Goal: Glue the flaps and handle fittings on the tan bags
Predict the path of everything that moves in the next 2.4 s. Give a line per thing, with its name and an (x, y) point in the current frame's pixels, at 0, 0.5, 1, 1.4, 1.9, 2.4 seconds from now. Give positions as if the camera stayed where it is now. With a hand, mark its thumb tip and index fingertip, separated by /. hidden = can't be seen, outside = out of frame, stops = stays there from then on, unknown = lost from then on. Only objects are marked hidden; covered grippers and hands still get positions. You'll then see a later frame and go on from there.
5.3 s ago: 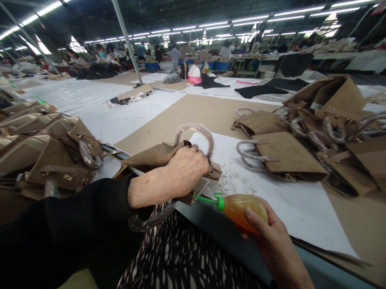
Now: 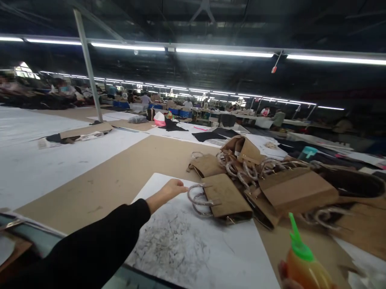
glue bottle with green nozzle: hidden hidden (324, 275) (248, 199) (237, 193) (229, 190)
tan handbag with wrapped handles: (226, 197) (235, 199) (225, 201) (191, 231) (184, 232) (169, 220)
left hand: (190, 190)/(186, 191) (216, 190)/(211, 189) (205, 196)/(210, 187) (167, 262)/(174, 247) (207, 216)/(201, 211) (120, 202)/(128, 197)

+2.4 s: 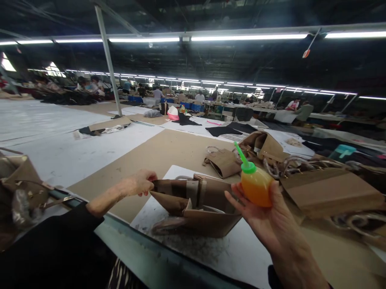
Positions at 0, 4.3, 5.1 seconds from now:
glue bottle with green nozzle: (256, 185) (237, 184) (235, 204)
tan handbag with wrapped handles: (196, 207) (175, 198) (175, 200)
left hand: (149, 188)/(155, 184) (190, 178)/(199, 181) (190, 180)/(200, 182)
right hand: (274, 179)/(252, 177) (237, 190)/(242, 176) (235, 210)/(237, 194)

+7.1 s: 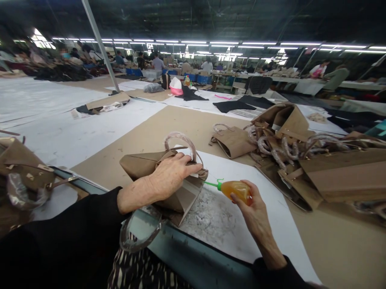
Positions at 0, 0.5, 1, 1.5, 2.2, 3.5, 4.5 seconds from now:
glue bottle with green nozzle: (235, 191) (232, 192) (229, 197) (226, 206) (221, 229) (224, 234) (225, 228)
tan handbag with wrapped handles: (164, 181) (164, 183) (160, 187) (160, 188) (160, 189) (160, 189) (163, 183)
left hand: (181, 171)/(200, 168) (183, 173)/(200, 170) (178, 179)/(197, 175) (177, 182)/(197, 176) (177, 181)/(197, 176) (178, 180)/(197, 176) (183, 174)/(199, 173)
right hand: (232, 191)/(240, 181) (229, 193)/(236, 182) (228, 197)/(234, 187) (226, 207)/(230, 196) (221, 233)/(225, 216) (225, 232)/(226, 222) (222, 230)/(231, 216)

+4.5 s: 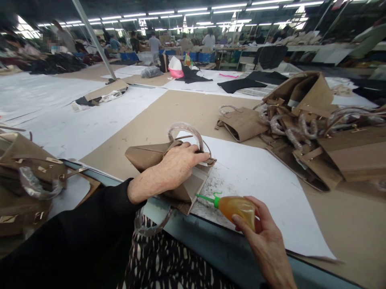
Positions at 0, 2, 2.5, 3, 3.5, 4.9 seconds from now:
glue bottle with green nozzle: (236, 210) (365, 196) (358, 185) (270, 127) (266, 137) (294, 172)
tan handbag with wrapped handles: (170, 170) (186, 170) (193, 169) (209, 177) (214, 175) (168, 195)
left hand: (190, 160)/(207, 158) (221, 200)/(218, 196) (209, 180)/(204, 174) (197, 155)/(192, 143) (218, 147)/(201, 144) (193, 152)/(198, 146)
right hand: (234, 213)/(242, 199) outside/(348, 180) outside/(328, 172) (296, 117)/(258, 124) (291, 125)/(257, 131) (302, 175)/(292, 158)

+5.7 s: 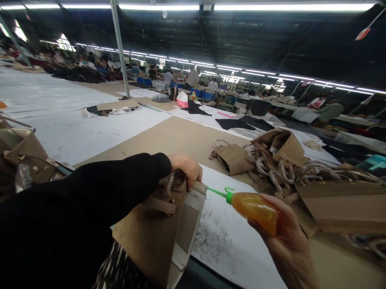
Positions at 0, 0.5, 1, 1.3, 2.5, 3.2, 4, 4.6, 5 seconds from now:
glue bottle with green nozzle: (253, 210) (253, 210) (248, 222) (246, 231) (239, 255) (238, 223) (223, 217) (221, 226) (220, 233)
tan handbag with wrapped handles: (162, 226) (162, 228) (162, 225) (162, 225) (159, 214) (179, 177) (173, 181) (163, 188) (162, 194)
left hand: (190, 191)/(198, 187) (189, 194)/(196, 188) (189, 191)/(196, 189) (189, 191)/(194, 190) (192, 179)/(199, 178) (190, 178)/(193, 178) (187, 188)/(187, 189) (180, 202)/(181, 201) (174, 207)/(177, 207)
right hand: (251, 219)/(262, 198) (250, 218)/(260, 198) (245, 231)/(253, 210) (243, 239)/(250, 219) (244, 271)/(241, 234) (238, 222)/(242, 212) (220, 219)/(226, 206) (221, 226)/(226, 216) (220, 231)/(224, 221)

